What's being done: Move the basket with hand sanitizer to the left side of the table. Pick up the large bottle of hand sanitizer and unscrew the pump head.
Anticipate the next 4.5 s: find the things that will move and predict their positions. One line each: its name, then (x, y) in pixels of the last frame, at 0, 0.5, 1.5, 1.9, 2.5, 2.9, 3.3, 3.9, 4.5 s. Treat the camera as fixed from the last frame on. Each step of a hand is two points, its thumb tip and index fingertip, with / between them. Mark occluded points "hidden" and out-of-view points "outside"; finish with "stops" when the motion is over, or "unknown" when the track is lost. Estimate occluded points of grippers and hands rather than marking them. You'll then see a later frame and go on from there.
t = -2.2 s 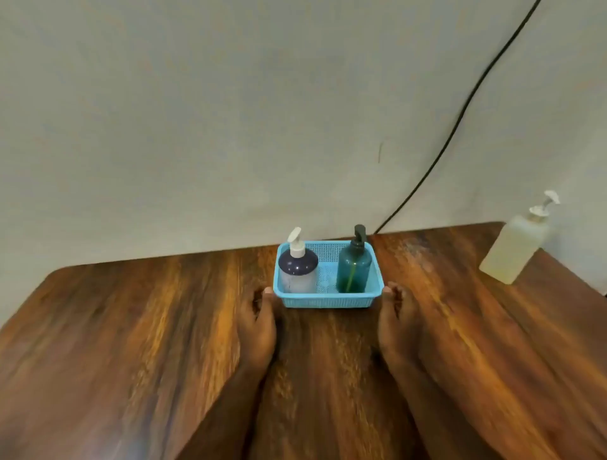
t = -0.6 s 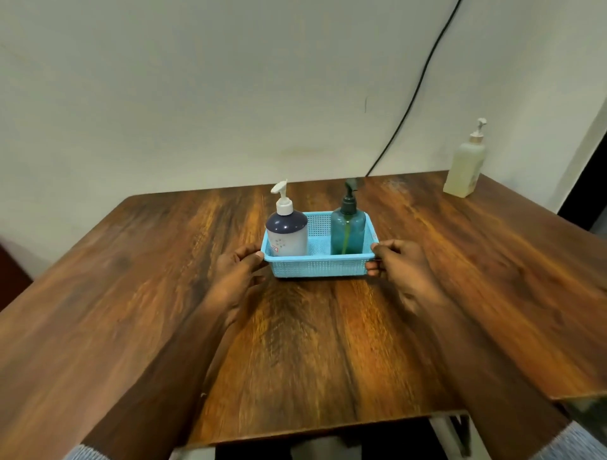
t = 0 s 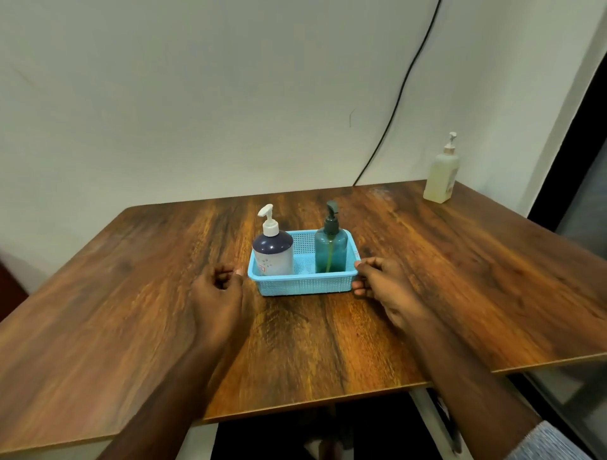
light blue plastic basket: (304, 267) (291, 263) stops
large translucent sanitizer bottle: (441, 177) (441, 177) (441, 177) (439, 179) (449, 182) (445, 181) (446, 182) (446, 228) (427, 251)
white pump head with tube: (451, 143) (451, 143) (451, 143) (447, 146) (458, 146) (454, 148) (453, 148) (457, 185) (439, 202)
left hand: (238, 273)/(239, 267) (405, 231)/(404, 231) (416, 179)/(415, 183) (406, 182)/(404, 187) (435, 194)/(430, 192) (422, 186)/(417, 184) (422, 193)/(419, 188) (457, 260)/(425, 221) (438, 278)/(414, 241)
right hand: (358, 264)/(352, 267) (437, 239)/(435, 240) (452, 187)/(465, 176) (431, 183)/(452, 173) (451, 188)/(469, 180) (434, 185)/(464, 179) (430, 182)/(455, 179) (433, 236)/(453, 217) (430, 254)/(444, 239)

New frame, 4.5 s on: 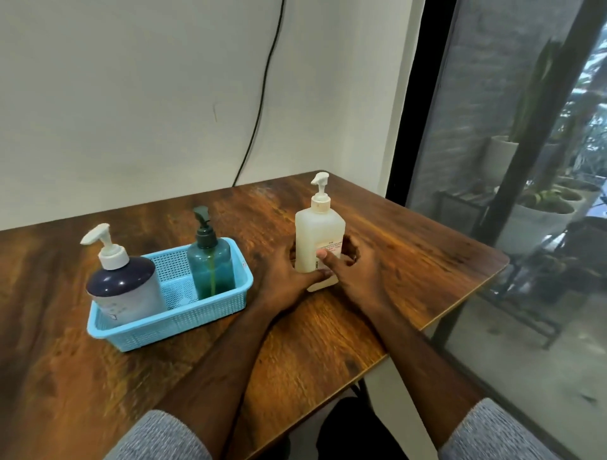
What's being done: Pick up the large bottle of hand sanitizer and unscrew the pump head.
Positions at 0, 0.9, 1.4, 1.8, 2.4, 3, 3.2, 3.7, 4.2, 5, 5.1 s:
white pump head with tube: (321, 193) (317, 185) (319, 186) (321, 187) (319, 188) (320, 188) (320, 188) (327, 182) (354, 142) (381, 180) (374, 204)
left hand: (333, 270)/(305, 237) (314, 255)/(305, 234) (311, 252)/(305, 232) (314, 254)/(311, 234) (325, 262)/(302, 230) stops
right hand: (321, 248)/(332, 230) (311, 195)/(311, 194) (311, 197)/(321, 190) (314, 196)/(322, 188) (325, 196)/(323, 188) (324, 196)/(329, 183) (322, 196)/(331, 190) (325, 193)/(333, 185) (351, 151)/(363, 143) (372, 180)/(377, 171) (370, 211)/(371, 198)

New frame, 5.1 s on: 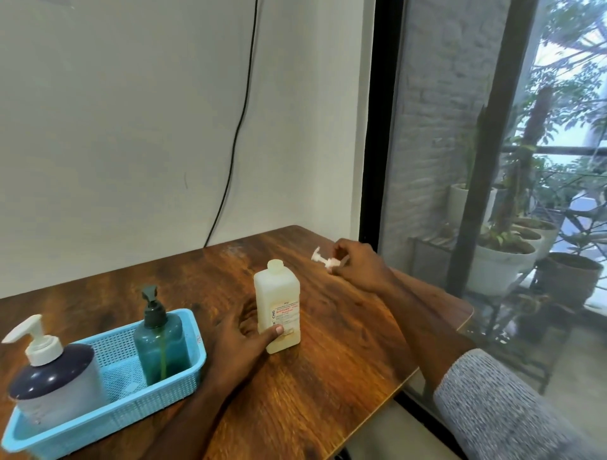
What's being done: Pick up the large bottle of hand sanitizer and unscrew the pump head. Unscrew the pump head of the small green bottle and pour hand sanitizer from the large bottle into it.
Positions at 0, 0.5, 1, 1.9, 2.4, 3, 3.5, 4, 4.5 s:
white pump head with tube: (332, 264) (344, 291) stops
left hand: (286, 329)/(262, 300) (282, 324)/(257, 296) (281, 322)/(251, 297) (265, 340)/(257, 330) (183, 359)/(180, 362) (133, 328)/(130, 332) (125, 321)/(121, 321) (71, 337)/(33, 336) (65, 334)/(26, 336)
right hand: (329, 270)/(330, 257) (345, 292)/(345, 288) (342, 293)/(343, 282) (290, 335)/(296, 334) (221, 361)/(223, 358) (132, 329)/(159, 292) (139, 331)/(155, 292) (133, 327)/(166, 284) (78, 345)/(92, 320)

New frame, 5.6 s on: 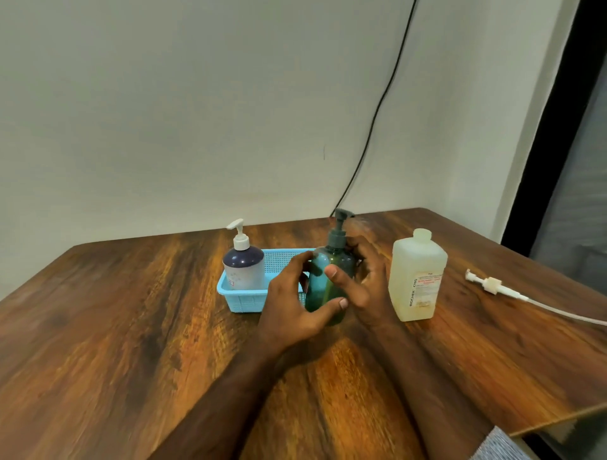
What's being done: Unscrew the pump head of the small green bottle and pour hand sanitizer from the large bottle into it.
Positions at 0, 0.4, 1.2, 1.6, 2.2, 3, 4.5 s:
small green bottle: (329, 284) (339, 322) (328, 313) (328, 316) (328, 315) (327, 311) (353, 313)
dark green pump head with tube: (338, 230) (348, 261) (349, 258) (352, 261) (349, 260) (346, 255) (499, 300)
left hand: (346, 299)/(321, 253) (362, 321)/(335, 275) (354, 309)/(328, 279) (350, 311)/(325, 283) (347, 307)/(329, 284) (346, 306)/(329, 281) (375, 317)/(349, 278)
right hand: (329, 260)/(333, 241) (334, 270)/(342, 264) (339, 268)/(343, 259) (332, 270)/(338, 265) (329, 272)/(346, 251) (332, 266)/(362, 246) (464, 294)/(454, 275)

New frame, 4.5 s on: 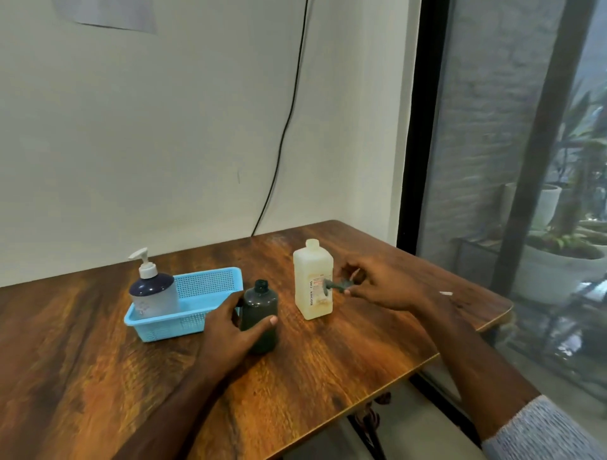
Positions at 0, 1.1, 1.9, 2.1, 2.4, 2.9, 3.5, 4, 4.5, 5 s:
large translucent sanitizer bottle: (313, 281) (309, 279) (281, 278) (279, 275) stops
small green bottle: (259, 320) (254, 310) (246, 312) (244, 313) (243, 315) (244, 322) (242, 322) stops
dark green pump head with tube: (341, 286) (350, 299) stops
left hand: (276, 319)/(254, 289) (270, 309)/(248, 281) (260, 302)/(249, 286) (257, 301)/(247, 288) (257, 304)/(245, 290) (258, 313)/(246, 296) stops
right hand: (344, 288)/(336, 274) (298, 297)/(307, 267) (274, 296)/(288, 255) (273, 297)/(284, 254) (274, 298)/(284, 259) (278, 297)/(286, 261) stops

